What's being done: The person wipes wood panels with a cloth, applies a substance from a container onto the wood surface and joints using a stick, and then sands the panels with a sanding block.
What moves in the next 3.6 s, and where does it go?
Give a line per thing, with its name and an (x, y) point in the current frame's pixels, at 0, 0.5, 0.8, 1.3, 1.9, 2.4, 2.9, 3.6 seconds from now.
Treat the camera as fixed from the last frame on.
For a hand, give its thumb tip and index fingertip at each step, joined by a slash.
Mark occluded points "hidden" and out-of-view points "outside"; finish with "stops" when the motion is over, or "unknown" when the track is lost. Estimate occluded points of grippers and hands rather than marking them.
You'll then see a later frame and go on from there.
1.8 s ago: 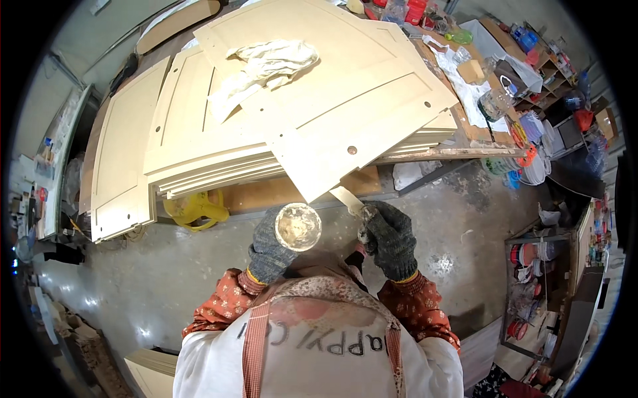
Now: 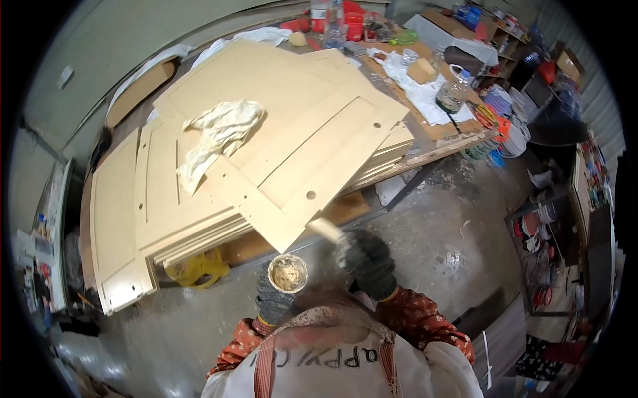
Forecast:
small round putty container: (288, 274) (361, 243) (412, 219) (434, 194) (418, 88) hidden hidden (418, 86)
flat applicator stick: (328, 231) (398, 220) (430, 221) hidden hidden hidden hidden hidden
crumpled cream wiping cloth: (221, 134) (221, 134) (221, 134) (221, 134) (221, 134) (221, 134) (203, 169) (291, 286)
left hand: (301, 281)/(279, 262) (373, 260)/(361, 230) (407, 219)/(408, 210) (432, 202)/(429, 176) (359, 225)/(343, 222) (382, 222)/(364, 219) (343, 284)/(327, 287) (322, 305)/(310, 307)
right hand: (347, 248)/(345, 232) (412, 235)/(407, 226) (449, 225)/(443, 210) (449, 187)/(442, 174) (421, 78)/(419, 75) (298, 101)/(259, 83) (222, 151)/(206, 149) (343, 271)/(320, 280)

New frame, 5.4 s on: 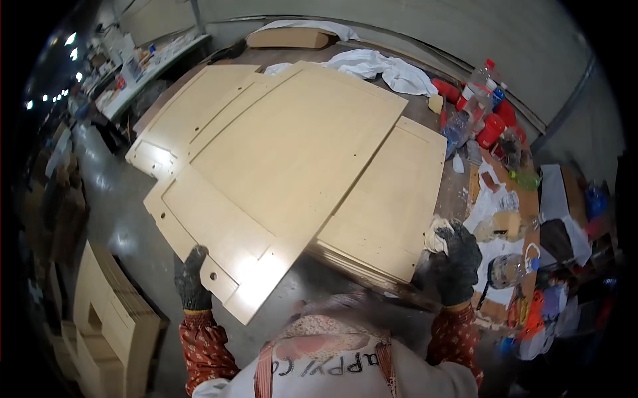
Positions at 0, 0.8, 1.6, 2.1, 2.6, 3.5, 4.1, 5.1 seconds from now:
crumpled cream wiping cloth: (438, 235) (463, 182) stops
grooved wooden door panel: (279, 174) (300, 167) (307, 167) (280, 161) (275, 152) (280, 141) (297, 157) (339, 172)
gray sanding block: (425, 269) (425, 269) (462, 242) (309, 78) (249, 83) (303, 69) hidden (433, 305)
left hand: (202, 259)/(203, 249) (167, 165)/(166, 158) (187, 146)/(171, 137) (205, 129)/(188, 126) (211, 127)/(196, 120) (229, 117)/(215, 105) (216, 120)/(206, 110) (333, 93)/(325, 89)
right hand: (445, 247)/(447, 230) (475, 210)/(480, 200) (454, 245)/(475, 233) (313, 93)/(312, 82) (268, 95)/(267, 82) (314, 83)/(312, 73) (424, 113)/(431, 113) (426, 313)/(446, 306)

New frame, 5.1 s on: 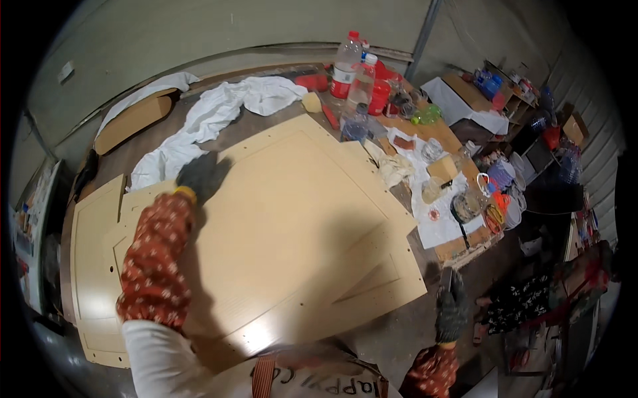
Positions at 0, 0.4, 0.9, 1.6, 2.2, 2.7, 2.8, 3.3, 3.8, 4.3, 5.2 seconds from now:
grooved wooden door panel: (279, 234) (297, 244) (301, 242) (306, 248) (306, 257) (282, 255) (288, 256) (292, 254) (298, 261) (290, 264) (307, 322)
gray sanding block: (447, 282) (431, 238) (332, 132) (436, 347) (447, 251) (441, 257) (438, 234) (406, 201) (390, 188) (412, 171) hidden
left hand: (224, 164)/(211, 162) (290, 163)/(272, 142) (283, 170)/(269, 148) (285, 163)/(279, 142) (304, 338)/(315, 305) (254, 341)/(244, 313) (270, 335)/(263, 304) (297, 326)/(302, 294) (301, 334)/(306, 302) (307, 322)/(313, 294) outside/(273, 390)
right hand: (444, 288)/(453, 272) (430, 251)/(434, 225) (330, 149)/(328, 128) (439, 346)/(442, 332) (450, 264)/(453, 242) (436, 262)/(440, 248) (437, 246)/(444, 227) (404, 224)/(397, 204) (394, 209)/(386, 188) (400, 180)/(395, 163) (468, 273)/(453, 251)

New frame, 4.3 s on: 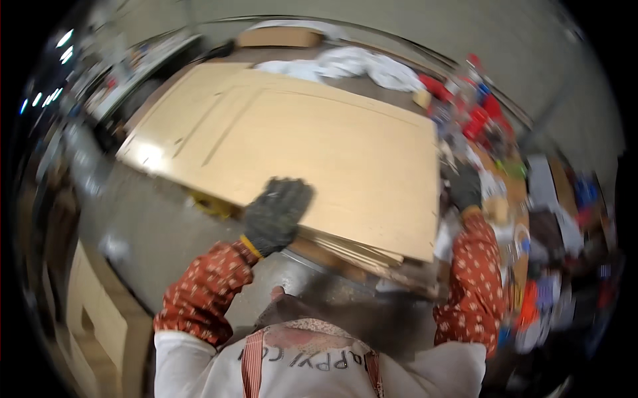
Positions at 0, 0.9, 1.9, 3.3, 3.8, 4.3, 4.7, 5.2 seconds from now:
grooved wooden door panel: (304, 159) (287, 198) (302, 122) (313, 163) (298, 160) (296, 162) (285, 158) (273, 156)
gray sanding block: (449, 174) hidden hidden (423, 164) (408, 146) (411, 121) (408, 120) (255, 79)
left hand: (282, 213)/(303, 189) (207, 252)/(212, 234) (187, 103)/(184, 113) (259, 174)/(267, 148) (258, 180)/(262, 150) (264, 183)/(266, 150) (243, 187)/(240, 159) (205, 195)/(201, 173)
right hand: (435, 176)/(438, 159) (445, 295)/(444, 264) (451, 184)/(455, 173) (420, 178)/(422, 165) (403, 169)/(411, 151) (405, 137)/(403, 117) (404, 129)/(401, 109) (252, 91)/(250, 79)

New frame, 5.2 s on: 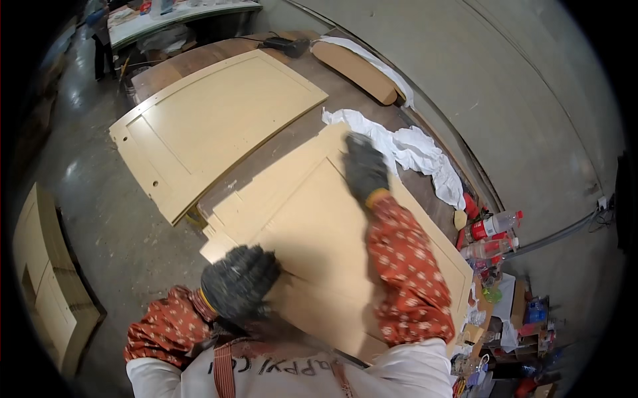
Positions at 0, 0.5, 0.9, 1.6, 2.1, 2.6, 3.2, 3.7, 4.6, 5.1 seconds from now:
gray sanding block: (354, 142) (468, 283) (394, 208) (384, 263) (346, 226) (360, 247) (318, 229) (355, 249) (310, 198) (272, 180)
left hand: (271, 297)/(271, 265) (275, 297)/(278, 267) (274, 285)/(280, 259) (269, 281)/(275, 255) (262, 267)/(266, 247) stops
right hand: (345, 156)/(347, 137) (449, 270)/(457, 260) (397, 231)/(398, 209) (375, 282)/(365, 262) (358, 262)/(349, 240) (366, 271)/(350, 254) (344, 268)/(323, 247) (364, 273)/(343, 262) (335, 227)/(311, 211) (283, 205)/(263, 186)

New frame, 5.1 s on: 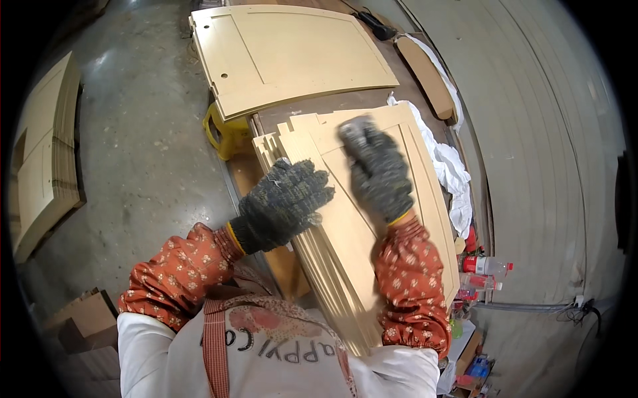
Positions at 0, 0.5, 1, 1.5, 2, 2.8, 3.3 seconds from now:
gray sanding block: (356, 132) (336, 142) (341, 144) (374, 118) (392, 154) (359, 170) (380, 169)
left hand: (315, 216)/(327, 189) (316, 223)/(330, 194) (316, 219)/(329, 195) (318, 224)/(334, 199) (325, 247)/(347, 226) (319, 253)/(346, 241) (276, 230)/(288, 219)
right hand: (353, 159)/(346, 134) (352, 165)/(339, 139) (345, 172)/(328, 143) (370, 143)/(362, 117) (383, 175)/(379, 151) (362, 200)/(357, 173) (370, 195)/(364, 169)

